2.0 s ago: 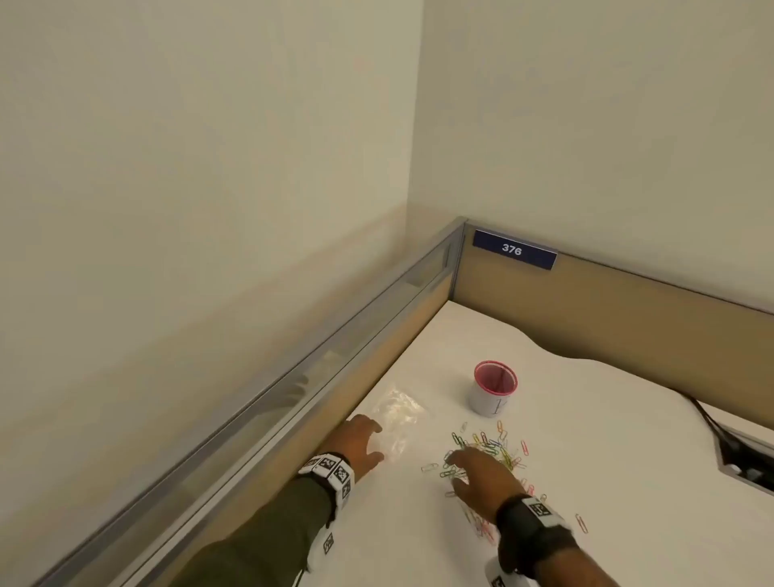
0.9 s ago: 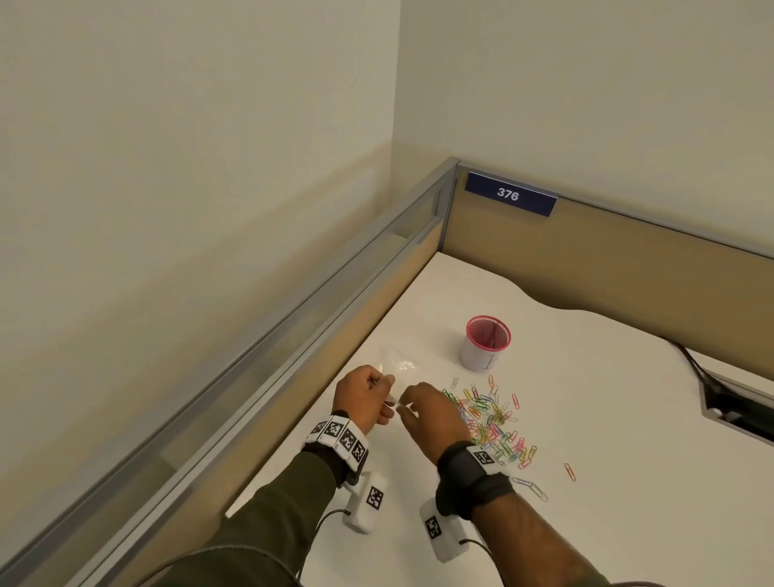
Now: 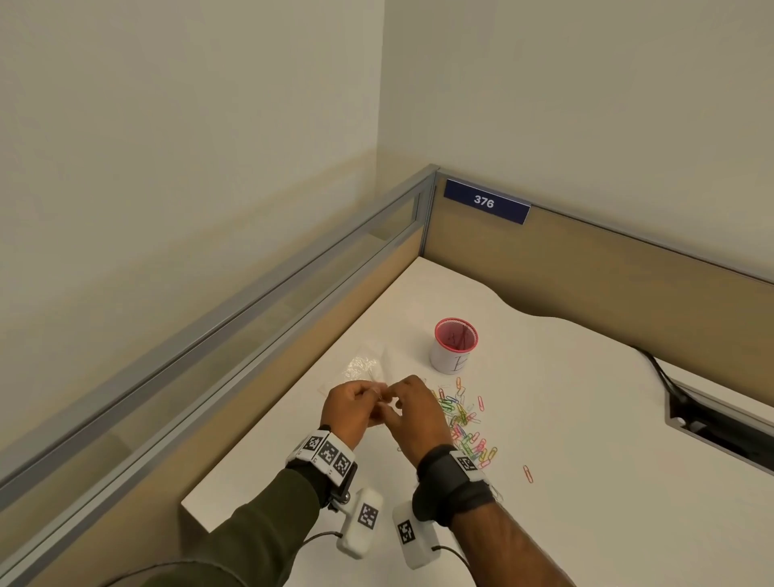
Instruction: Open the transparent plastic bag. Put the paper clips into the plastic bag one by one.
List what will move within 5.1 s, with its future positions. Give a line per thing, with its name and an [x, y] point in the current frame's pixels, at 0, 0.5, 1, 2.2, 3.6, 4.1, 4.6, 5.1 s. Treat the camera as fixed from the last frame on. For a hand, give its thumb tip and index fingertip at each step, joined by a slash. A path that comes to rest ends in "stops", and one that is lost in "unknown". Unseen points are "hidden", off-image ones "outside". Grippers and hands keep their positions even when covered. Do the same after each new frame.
transparent plastic bag: [386, 390] [385, 389] [385, 383] [399, 386] [370, 392] [316, 360] [314, 368] [313, 367]
left hand: [377, 391]/[388, 390] [383, 392]/[389, 395] [384, 383]/[387, 391] [396, 407]/[384, 379] [394, 406]/[382, 383] [334, 376]/[322, 352] [332, 382]/[320, 358] [331, 383]/[319, 358]
right hand: [377, 396]/[381, 396] [388, 391]/[389, 397] [389, 384]/[391, 387] [420, 383]/[412, 380] [368, 375]/[365, 384] [530, 486]/[532, 481] [413, 439]/[395, 409] [438, 414]/[441, 385]

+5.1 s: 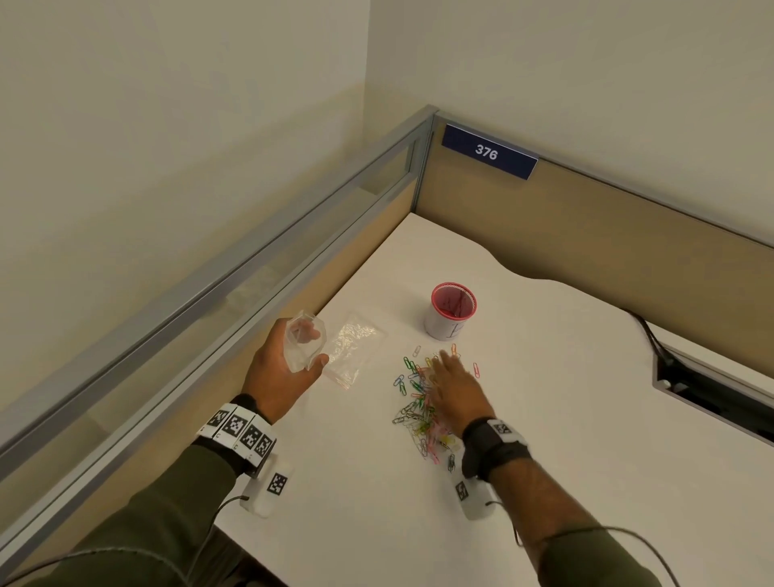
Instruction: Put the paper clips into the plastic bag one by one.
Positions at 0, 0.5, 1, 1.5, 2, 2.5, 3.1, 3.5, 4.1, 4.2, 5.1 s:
transparent plastic bag: [304, 341] [311, 344] [316, 340] [327, 350] [349, 374] [361, 376] [390, 374] [404, 371] [401, 366] [399, 365] [371, 386]
small bunch of colored paper clips: hidden hidden hidden hidden hidden hidden [456, 376] [414, 358] hidden hidden hidden
left hand: [325, 359]/[311, 332] [330, 361]/[316, 331] [335, 360]/[322, 327] [346, 369]/[333, 338] [368, 395]/[356, 362] [377, 397]/[366, 363] [404, 395]/[395, 361] [426, 389]/[413, 354] [423, 380]/[408, 353] [416, 383]/[400, 357] [392, 405]/[374, 375]
right hand: [436, 385]/[438, 355] [428, 381]/[439, 360] [427, 379]/[418, 357] [438, 421]/[425, 394] [438, 418]/[432, 418] [432, 413]/[435, 394] [464, 376]/[461, 373] [417, 353]/[417, 352] [429, 349]/[411, 345] [461, 373]/[438, 369] [430, 462]/[424, 441]

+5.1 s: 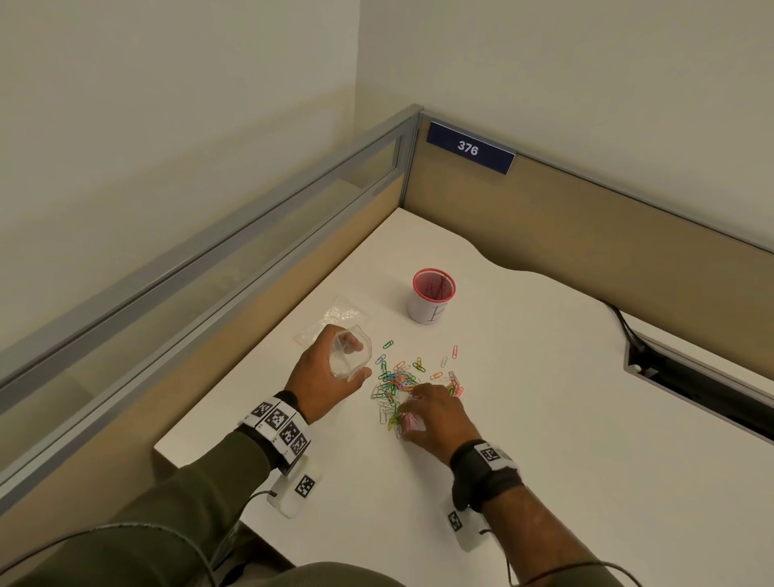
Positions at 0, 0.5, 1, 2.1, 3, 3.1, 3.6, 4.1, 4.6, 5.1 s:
transparent plastic bag: [348, 355] [353, 346] [360, 347] [379, 348] [339, 334] [332, 331] [342, 334] [347, 341] [345, 344] [361, 344]
left hand: [368, 372]/[352, 344] [370, 365]/[357, 337] [376, 364]/[364, 337] [398, 361]/[385, 334] [359, 349]/[343, 325] [352, 346]/[337, 323] [362, 352]/[347, 327] [367, 359]/[352, 333] [366, 359]/[351, 334] [379, 362]/[365, 335]
right hand: [406, 432]/[401, 414] [415, 424]/[427, 388] [428, 391]/[428, 394] [389, 326]/[384, 328] [448, 374]/[446, 363] [433, 379]/[428, 370] [436, 393]/[430, 391] [438, 397]/[437, 404] [414, 392]/[414, 388] [435, 358]/[432, 355]

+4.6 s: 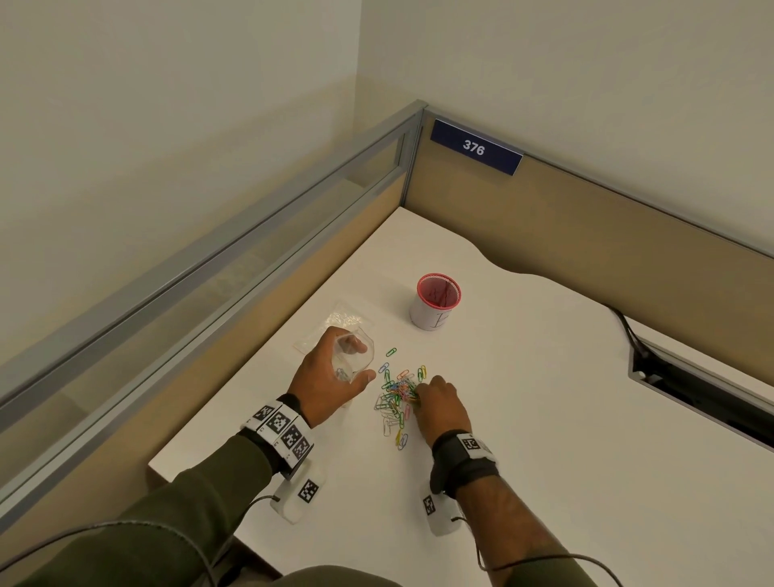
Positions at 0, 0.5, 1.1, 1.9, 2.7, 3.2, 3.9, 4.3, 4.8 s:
transparent plastic bag: [351, 357] [366, 357] [384, 362] [342, 346] [355, 349] [374, 354] [376, 351] [349, 346] [354, 346]
left hand: [373, 374]/[356, 346] [386, 375]/[371, 347] [402, 379]/[387, 350] [362, 360]/[346, 336] [375, 365]/[360, 340] [392, 372]/[378, 343] [392, 367]/[379, 340] [369, 362]/[355, 336] [374, 362]/[359, 335]
right hand: [419, 403]/[419, 398] [443, 371]/[440, 367] [413, 340]/[404, 333] [436, 388]/[431, 383] [433, 386]/[424, 387] [427, 337]/[427, 332] [435, 335]/[424, 328] [449, 389]/[445, 373] [455, 432]/[476, 415]

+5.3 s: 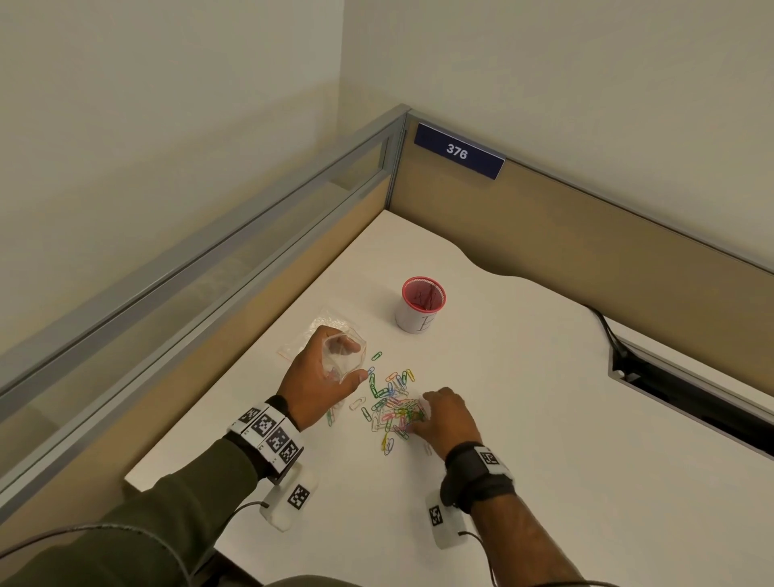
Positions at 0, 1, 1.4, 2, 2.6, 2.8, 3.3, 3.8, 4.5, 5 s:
transparent plastic bag: [342, 357] [357, 362] [370, 367] [331, 367] [325, 367] [323, 364] [327, 364] [354, 365] [382, 372] [371, 360]
left hand: [366, 375]/[349, 346] [377, 378]/[362, 351] [390, 380]/[376, 351] [354, 385]/[338, 358] [348, 382]/[332, 356] [345, 380]/[329, 353] [349, 382]/[333, 355] [373, 379]/[359, 353] [401, 385]/[388, 357] [387, 377]/[373, 350]
right hand: [407, 425]/[421, 403] [410, 353]/[407, 348] [373, 339]/[370, 343] [448, 422]/[443, 414] [416, 433]/[424, 430] [406, 409]/[413, 409] [397, 414]/[394, 406] [427, 390]/[425, 389] [382, 353]/[381, 355] [432, 369]/[425, 363]

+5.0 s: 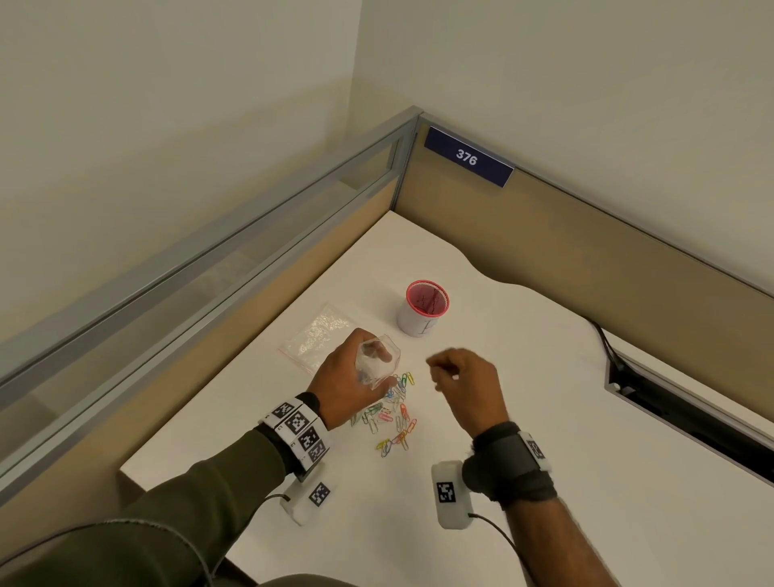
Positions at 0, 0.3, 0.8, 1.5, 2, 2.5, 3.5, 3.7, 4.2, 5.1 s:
transparent plastic bag: [376, 362] [338, 350] [321, 341] [332, 363] [338, 387] [327, 396] [363, 376] [374, 373] [377, 365] [330, 347]
small bunch of colored paper clips: hidden hidden hidden hidden hidden hidden [422, 361] [395, 353] hidden hidden
left hand: [391, 380]/[379, 352] [358, 364]/[345, 337] [341, 354]/[329, 329] [353, 377]/[340, 349] [359, 403]/[344, 373] [350, 410]/[334, 383] [380, 393]/[368, 365] [394, 387]/[383, 358] [395, 381]/[385, 354] [350, 360]/[338, 335]
right hand: [435, 374]/[429, 367] [424, 420]/[421, 415] [397, 385]/[375, 353] [418, 427]/[412, 423] [394, 427]/[405, 417] [399, 430]/[389, 402] [426, 354]/[424, 351] [400, 342]/[397, 340] [412, 341]/[404, 335] [365, 424]/[363, 414]

